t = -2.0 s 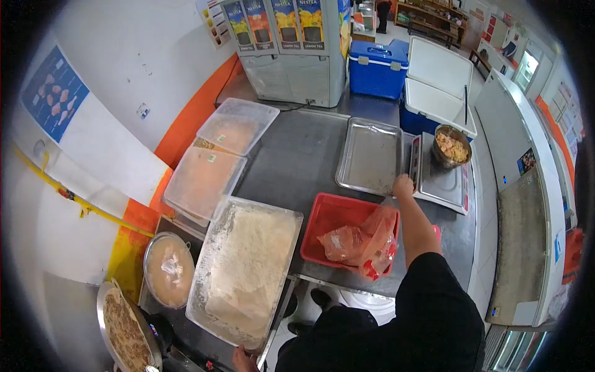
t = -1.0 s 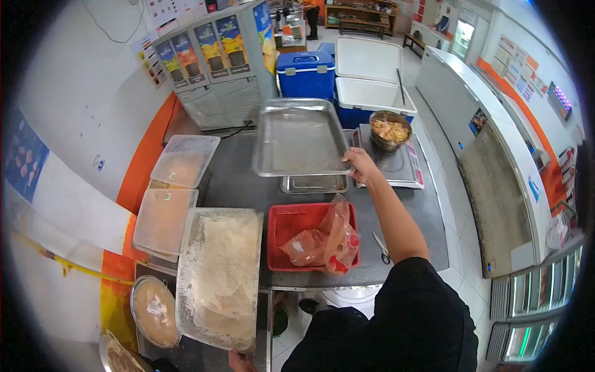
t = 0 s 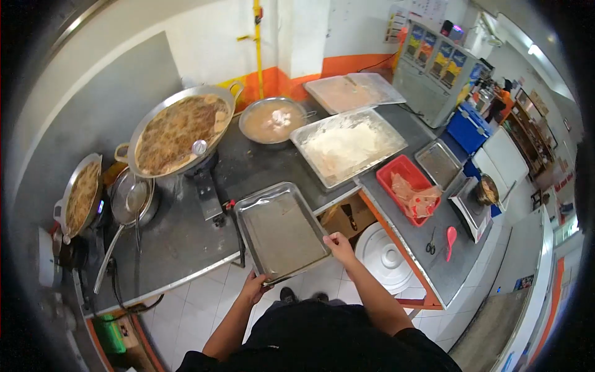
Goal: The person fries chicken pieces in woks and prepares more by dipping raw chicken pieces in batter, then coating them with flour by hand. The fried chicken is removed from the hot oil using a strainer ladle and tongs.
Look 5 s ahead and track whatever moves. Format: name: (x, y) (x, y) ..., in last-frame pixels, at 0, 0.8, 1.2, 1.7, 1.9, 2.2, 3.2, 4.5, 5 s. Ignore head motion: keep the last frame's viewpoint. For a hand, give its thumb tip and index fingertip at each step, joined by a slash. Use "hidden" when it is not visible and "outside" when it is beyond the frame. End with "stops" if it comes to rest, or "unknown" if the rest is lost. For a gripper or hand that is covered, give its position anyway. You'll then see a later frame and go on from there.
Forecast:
rectangular metal tray: (281, 232) (275, 199) stops
large long-handled strainer ladle: (130, 195) (130, 195) (130, 195) (130, 198) (131, 196) (125, 187) (101, 177) (101, 161) (94, 196)
small mesh skimmer: (137, 196) (137, 196) (137, 196) (137, 196) (137, 196) (128, 187) (144, 202) stops
left hand: (268, 275)/(264, 268) (222, 304)/(223, 301) (155, 320)/(159, 316) (97, 273)/(108, 268) (111, 271)/(118, 269) (108, 278)/(105, 273) (83, 295)/(81, 285) (107, 279)/(105, 280) (123, 339)/(119, 339)
right hand: (327, 239)/(329, 243) (371, 352)/(371, 353) (338, 340)/(343, 338) (174, 257)/(178, 254) (139, 226)/(141, 227) (142, 225)/(140, 215) (123, 237)/(120, 225) (82, 209)/(86, 208) (68, 226)/(69, 228)

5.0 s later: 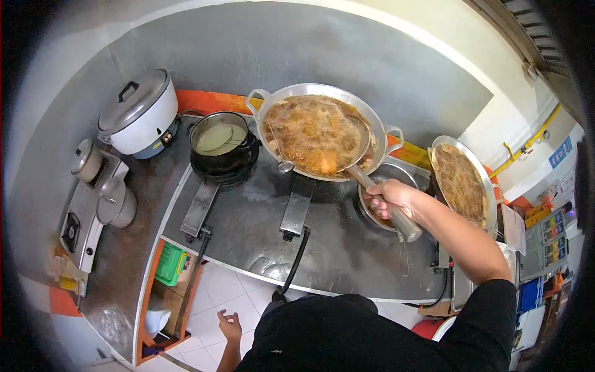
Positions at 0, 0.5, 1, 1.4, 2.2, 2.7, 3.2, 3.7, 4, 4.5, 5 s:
large long-handled strainer ladle: (333, 142) (324, 137) (320, 125) (321, 120) (334, 122) (361, 138) (395, 184) (388, 245) (379, 231) (395, 235) (394, 237)
small mesh skimmer: (395, 208) (395, 208) (395, 208) (395, 208) (395, 208) (391, 211) (379, 242) (384, 248) (387, 252) (392, 258) (459, 180)
round steel bowl: (389, 195) (389, 195) (389, 195) (389, 195) (389, 195) (389, 195) (377, 233) (382, 221) stops
left hand: (236, 315)/(226, 311) (240, 330)/(224, 328) (249, 338)/(239, 338) (247, 335)/(236, 334) (362, 227)/(364, 231) (373, 223)/(380, 224) (377, 272)/(373, 275) (330, 330)/(330, 328) (373, 312)/(370, 311) (367, 314)/(362, 311) (353, 319)/(349, 312)
right hand: (368, 190)/(370, 196) (333, 173)/(332, 177) (336, 168)/(335, 173) (345, 165)/(343, 171) (375, 193)/(376, 192) (405, 225)/(401, 220) (426, 306)/(423, 296) (379, 332)/(381, 328) (375, 306)/(377, 301) (407, 292)/(406, 290) (502, 248)/(503, 237)

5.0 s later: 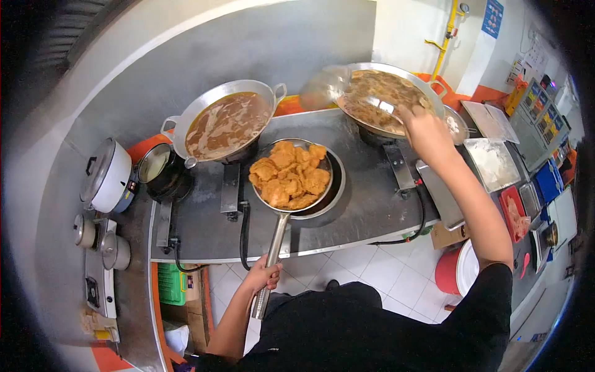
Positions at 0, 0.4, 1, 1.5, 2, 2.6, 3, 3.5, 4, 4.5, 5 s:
large long-handled strainer ladle: (291, 176) (291, 164) (276, 157) stops
small mesh skimmer: (324, 89) (249, 75) (224, 117) (185, 131) (195, 108) (239, 90) (223, 122) (177, 133) (182, 125) (237, 85) (228, 121)
left hand: (282, 268)/(278, 263) (266, 237)/(268, 236) (187, 183)/(178, 182) (184, 163)/(175, 163) (181, 158)/(169, 158) (180, 205)/(172, 206) (213, 302)/(205, 301) (216, 312)/(214, 315) (209, 294)/(208, 297) (218, 302)/(217, 304) (212, 300)/(211, 302)
right hand: (413, 125)/(407, 112) (291, 102)/(294, 102) (238, 138)/(241, 138) (213, 142)/(212, 137) (228, 131)/(227, 123) (266, 109)/(268, 104) (237, 141)/(240, 141) (209, 146)/(210, 141) (214, 139)/(216, 132) (268, 97)/(267, 92) (246, 137)/(246, 138)

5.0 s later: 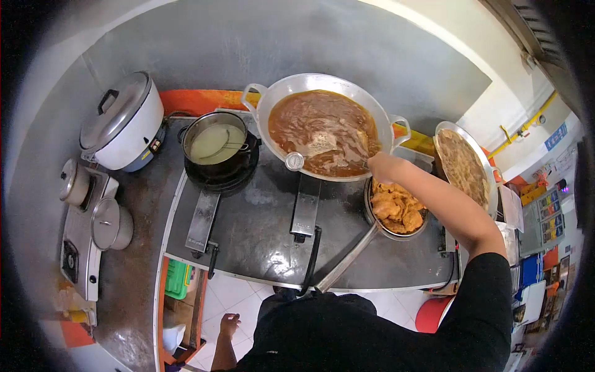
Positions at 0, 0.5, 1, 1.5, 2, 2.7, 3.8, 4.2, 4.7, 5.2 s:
large long-handled strainer ladle: (398, 205) (398, 205) (403, 205) (411, 203) (401, 217) (403, 217) (395, 221) (397, 211) (406, 200) (400, 203)
small mesh skimmer: (359, 139) (291, 134) (326, 114) (435, 146) (429, 205) (407, 110) (292, 115) (354, 90) (387, 127) (383, 119)
left hand: (239, 315)/(235, 315) (286, 267)/(284, 261) (369, 253)/(363, 257) (368, 267)/(362, 267) (345, 292)/(340, 292) (361, 278)/(354, 278) (363, 267)/(353, 269) (364, 262)/(355, 262) (364, 249)/(362, 256) (274, 264)/(280, 267)
right hand: (382, 175)/(376, 173) (334, 161)/(329, 156) (365, 171)/(360, 155) (455, 210)/(455, 191) (446, 266)/(446, 245) (434, 168)/(432, 157) (349, 153)/(340, 142) (392, 137)/(389, 133) (380, 163)/(377, 157) (338, 165)/(336, 161)

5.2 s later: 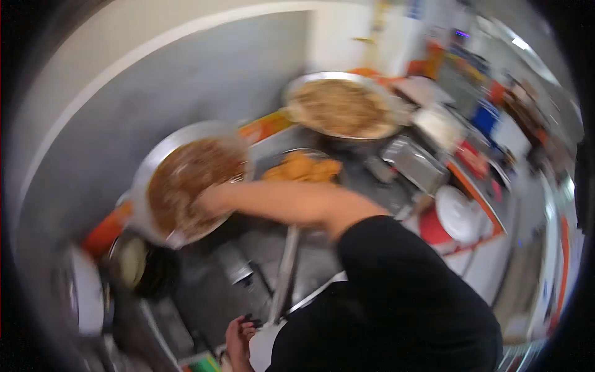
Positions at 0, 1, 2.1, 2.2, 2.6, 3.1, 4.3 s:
large long-handled strainer ladle: (302, 177) (302, 177) (302, 177) (302, 177) (304, 185) (296, 199) (276, 203)
small mesh skimmer: (214, 144) (189, 140) (143, 206) (145, 202) (236, 146) (317, 116) (371, 133)
left hand: (233, 321)/(242, 319) (250, 342)/(251, 342) (249, 316)/(260, 317) (260, 293)/(270, 295) (307, 256)/(305, 264) (344, 282)/(343, 291) (334, 258)/(333, 266)
right hand: (206, 216)/(205, 212) (240, 142)/(243, 141) (197, 209)/(191, 202) (202, 207)/(195, 198) (312, 167)/(303, 156) (392, 157)/(380, 146) (408, 120)/(405, 120)

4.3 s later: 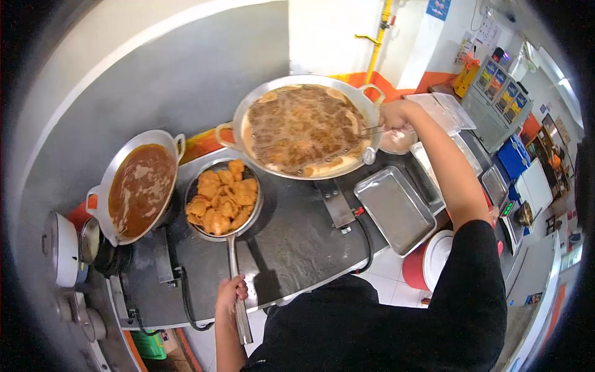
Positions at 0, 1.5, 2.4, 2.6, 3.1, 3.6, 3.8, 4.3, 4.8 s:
large long-handled strainer ladle: (222, 198) (227, 197) (227, 199) (227, 214) (204, 252) (211, 238) (209, 207) (209, 159) (225, 152)
small mesh skimmer: (333, 138) (295, 112) (341, 126) (332, 114) (215, 175) (242, 242) hidden hidden hidden
round steel bowl: (226, 201) (226, 201) (226, 201) (226, 201) (226, 201) (224, 229) (220, 200) (213, 158) (228, 153)
left hand: (242, 273)/(237, 281) (251, 256)/(250, 259) (250, 274)/(247, 281) (255, 295)/(253, 302) (254, 343)/(253, 345) (241, 309)/(239, 317) (232, 266)/(230, 275) (217, 194)/(216, 198) (241, 222)/(254, 223)
right hand: (386, 127)/(384, 128) (348, 132)/(344, 131) (405, 150)/(395, 141) (398, 145)/(388, 136) (314, 213)/(295, 200) (256, 273)/(257, 256) (235, 239)/(240, 226) (222, 195)/(234, 192) (368, 255)/(367, 251)

